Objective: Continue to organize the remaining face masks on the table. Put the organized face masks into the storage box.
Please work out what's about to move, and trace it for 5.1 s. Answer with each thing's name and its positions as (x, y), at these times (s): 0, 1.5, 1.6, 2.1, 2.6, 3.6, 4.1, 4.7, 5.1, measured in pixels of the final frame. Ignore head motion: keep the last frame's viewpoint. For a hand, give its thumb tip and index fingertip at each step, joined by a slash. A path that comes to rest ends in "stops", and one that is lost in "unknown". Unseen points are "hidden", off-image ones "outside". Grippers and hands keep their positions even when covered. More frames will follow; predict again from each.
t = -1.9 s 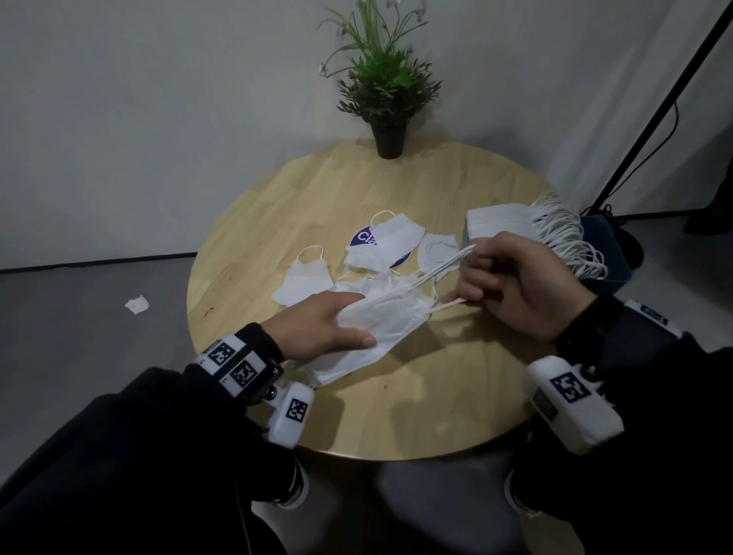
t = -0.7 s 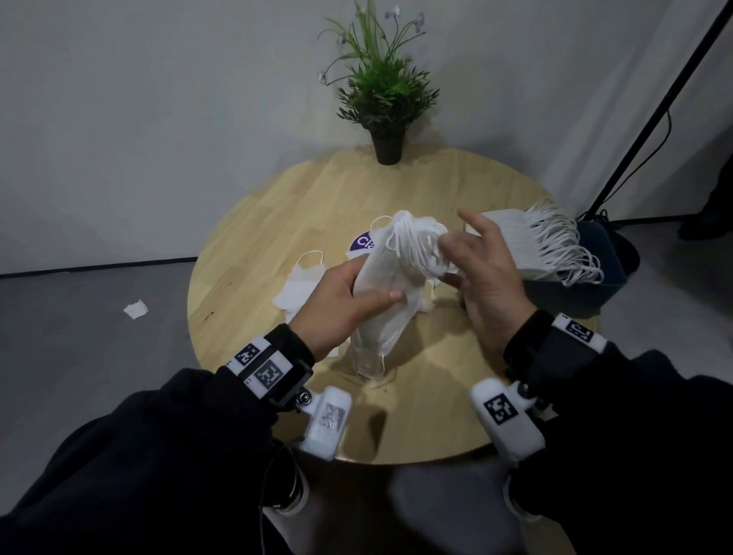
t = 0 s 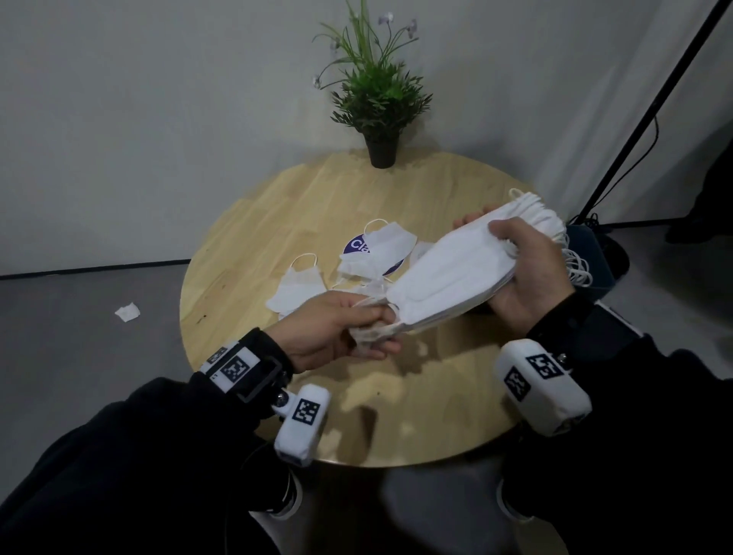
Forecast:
stack of white pleated masks: (460, 269) (399, 270) (391, 238) (367, 207) (406, 214) (448, 257) hidden hidden hidden
dark blue storage box with masks: (578, 263) (578, 263) (578, 263) (501, 276) (444, 318) (452, 324) (451, 318) (441, 317) (439, 327)
left hand: (385, 313)/(397, 322) (384, 305)/(400, 279) (379, 278)/(390, 248) (366, 238)/(364, 212) (406, 251)/(397, 224) (423, 271)/(423, 259) (408, 269)/(424, 276) (393, 277)/(394, 289) (394, 289)/(391, 273)
right hand: (485, 231)/(486, 216) (404, 229)/(394, 215) (431, 175)/(421, 184) (499, 299)/(484, 233) (440, 349)/(411, 286) (448, 246)/(438, 214) (478, 270)/(481, 276) (459, 271)/(485, 304) (436, 291)/(449, 309)

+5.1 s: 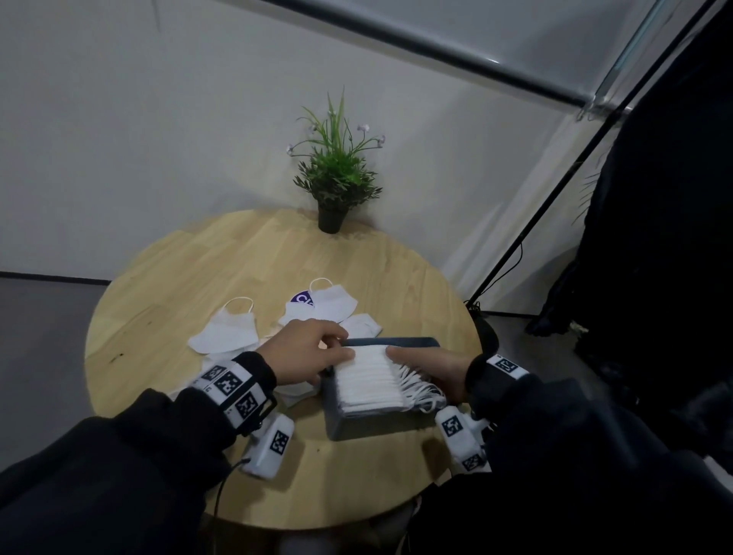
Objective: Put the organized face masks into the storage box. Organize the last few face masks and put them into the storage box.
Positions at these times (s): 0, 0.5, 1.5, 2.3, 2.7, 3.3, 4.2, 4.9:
dark blue storage box with masks: (384, 389) (386, 391) (410, 373) (447, 348) stops
white folded face mask: (226, 332) (226, 332) (226, 332) (234, 330) (254, 332) (251, 306) (324, 371) (336, 369)
white folded face mask: hidden hidden hidden (300, 369) (302, 356) (337, 338) (360, 372) (339, 372)
left hand: (353, 352)/(348, 336) (361, 401)/(353, 335) (362, 407)/(372, 326) (218, 337)/(204, 315) (240, 324)/(243, 330) (240, 289)/(232, 305) (320, 345)/(324, 330) (320, 355)/(314, 352)
right hand: (384, 357)/(388, 373) (378, 381)/(373, 383) (398, 377)/(402, 375) (307, 378)/(309, 363) (325, 354)/(324, 356) (343, 327)/(332, 323) (337, 348)/(351, 367) (345, 359)/(339, 352)

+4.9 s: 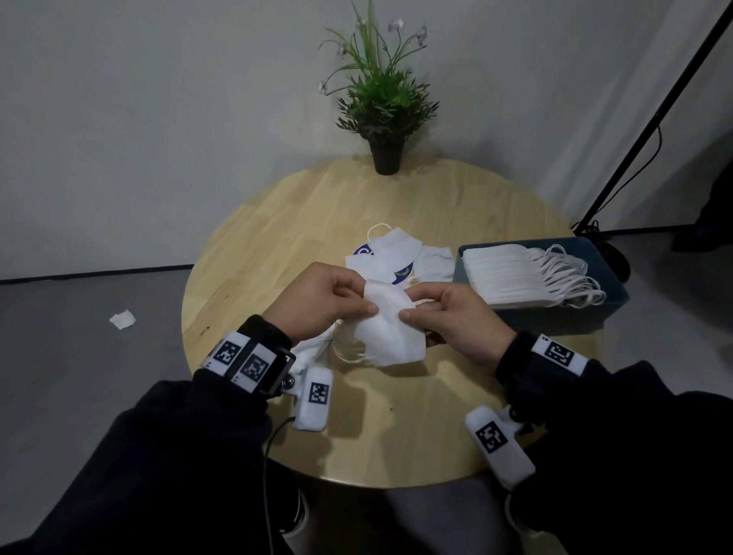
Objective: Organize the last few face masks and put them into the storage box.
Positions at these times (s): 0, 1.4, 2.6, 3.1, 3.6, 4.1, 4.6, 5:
white folded face mask: (385, 327) (391, 333) (402, 398) stops
white folded face mask: (392, 330) (393, 335) (402, 400) stops
white folded face mask: hidden hidden (313, 328) (305, 314) (357, 250) (389, 282) (385, 301) (385, 308)
white folded face mask: hidden hidden (387, 309) (377, 309) (401, 281) (405, 287) (391, 303) (389, 310)
left hand: (373, 312)/(367, 309) (375, 317)/(375, 306) (302, 317)/(293, 304) (294, 308)/(285, 315) (342, 270)/(349, 260) (343, 267)/(353, 275) (372, 288)/(364, 295) (373, 289)/(365, 289)
right hand: (402, 313)/(394, 307) (412, 319)/(416, 320) (399, 324)/(399, 309) (396, 308)/(383, 298) (410, 275)/(406, 277) (406, 274)/(416, 294) (401, 291)/(396, 290) (403, 289)/(403, 294)

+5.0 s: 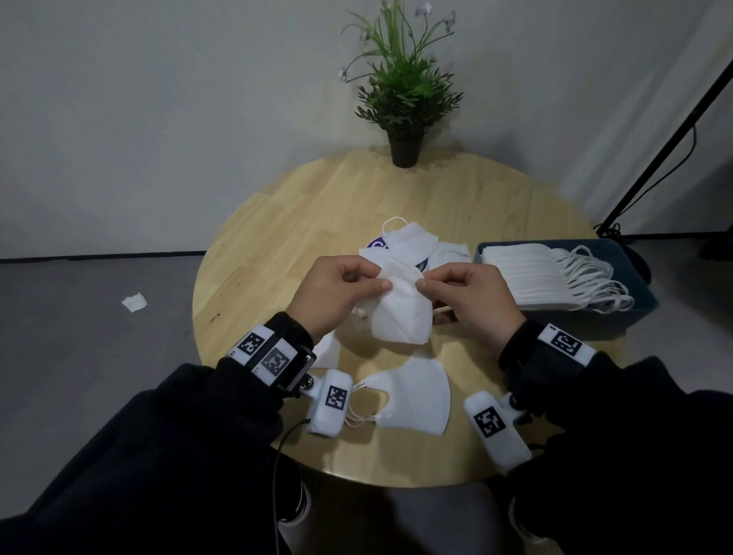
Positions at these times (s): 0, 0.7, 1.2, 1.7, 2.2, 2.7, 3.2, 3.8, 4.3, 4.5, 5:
white folded face mask: (400, 303) (399, 308) (410, 345) (415, 389) (413, 391) (415, 396) stops
white folded face mask: (403, 306) (403, 310) (412, 347) (416, 391) (414, 394) (416, 399) stops
white folded face mask: (326, 351) (326, 351) (326, 351) (326, 351) (326, 351) (326, 351) (326, 351) (278, 316) (366, 293) (395, 320) (413, 345)
white folded face mask: (363, 288) (363, 288) (363, 288) (363, 288) (363, 288) (363, 288) (363, 288) (365, 279) (410, 277) (423, 308) (423, 337)
left hand: (388, 283)/(380, 282) (390, 288)/(379, 287) (359, 355)/(365, 333) (358, 382)/(360, 373) (352, 387)/(357, 379) (392, 391)/(387, 380) (319, 320)/(316, 305) (323, 296)/(314, 299) (386, 283)/(384, 281) (414, 337)/(412, 316) (410, 317)/(409, 305)
right hand: (419, 284)/(419, 289) (421, 291)/(419, 298) (439, 322)/(440, 326) (448, 381)/(452, 372) (446, 384)/(452, 377) (436, 385)/(439, 371) (401, 306)/(399, 300) (388, 284)/(392, 284) (424, 276)/(413, 274) (421, 288)/(419, 297) (440, 328)/(427, 326)

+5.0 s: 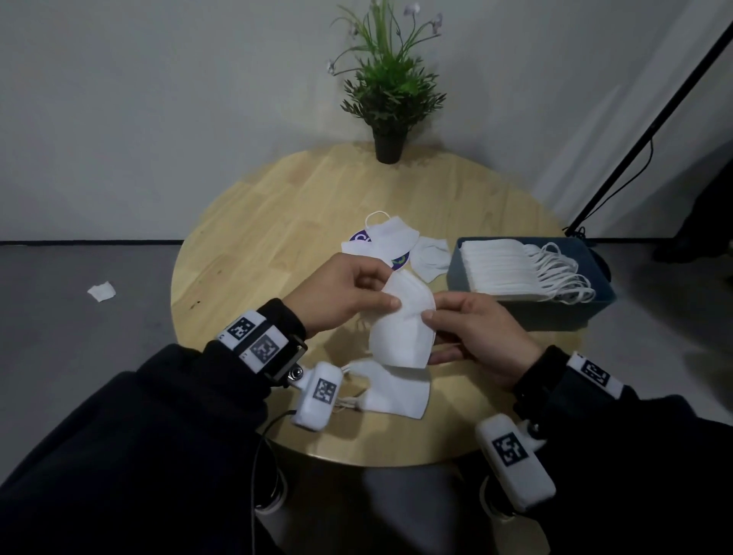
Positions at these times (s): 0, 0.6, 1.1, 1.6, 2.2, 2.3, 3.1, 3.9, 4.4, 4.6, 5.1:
white folded face mask: (402, 322) (403, 313) (395, 317) (400, 336) (398, 376) (396, 375) (395, 379) stops
white folded face mask: (405, 324) (400, 316) (395, 319) (399, 338) (397, 377) (395, 377) (395, 381) stops
white folded face mask: (359, 249) (359, 249) (359, 249) (359, 249) (359, 249) (359, 249) (359, 249) (359, 249) (343, 310) (326, 321) (333, 285)
white folded face mask: (429, 257) (429, 257) (429, 257) (429, 257) (429, 257) (429, 257) (429, 257) (429, 257) (380, 303) (380, 310) (397, 288)
left hand: (393, 304)/(393, 293) (398, 290)/(380, 291) (392, 293)/(375, 291) (359, 343)/(364, 321) (350, 364)/(350, 352) (348, 363)/(349, 354) (349, 370)/(348, 364) (383, 317)/(384, 308) (345, 283)/(337, 263) (326, 299)/(327, 284) (330, 260)/(330, 264)
right hand: (422, 315)/(410, 314) (423, 313)/(421, 308) (416, 314)/(418, 312) (425, 329)/(427, 329) (426, 374)/(430, 363) (426, 376)/(430, 364) (427, 381)/(432, 367) (407, 317)/(408, 304) (386, 313)/(388, 302) (401, 319)/(395, 306) (391, 283)/(397, 282)

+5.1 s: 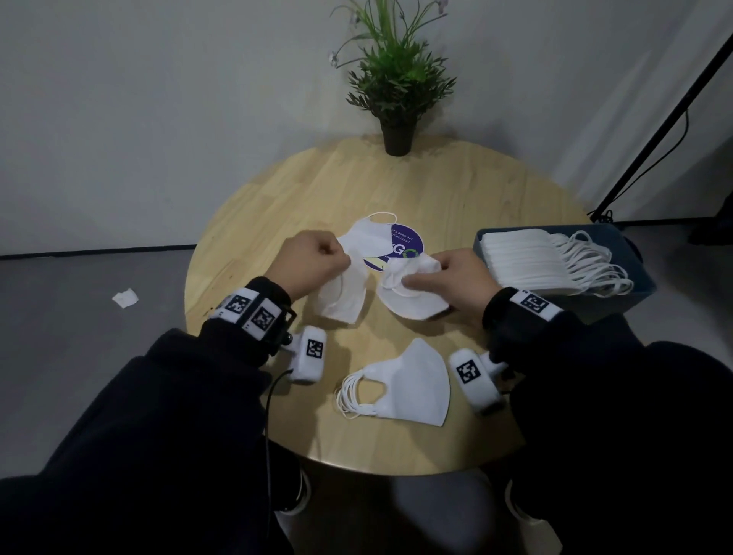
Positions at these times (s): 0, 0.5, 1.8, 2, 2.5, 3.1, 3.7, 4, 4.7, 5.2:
white folded face mask: (342, 288) (348, 269) (337, 289) (392, 280) (400, 282) (400, 274) (392, 282) (387, 282) stops
white folded face mask: (410, 287) (409, 306) (407, 282) (406, 280) (409, 281) (404, 277) (395, 284) (391, 284) stops
left hand: (339, 260)/(339, 265) (342, 250)/(350, 249) (344, 262)/(342, 262) (375, 260)/(375, 257) (379, 305)/(367, 302) (390, 269)/(391, 239) (370, 259)/(370, 253) (370, 257)/(367, 255) (368, 253)/(363, 254) (367, 251)/(366, 254)
right hand: (404, 282)/(411, 280) (414, 297)/(411, 299) (416, 265)/(418, 269) (412, 258)/(414, 258) (418, 255)/(420, 253) (407, 257)/(404, 262) (408, 262)/(409, 271) (405, 268)/(404, 268) (405, 270)/(404, 273) (406, 271)/(403, 274)

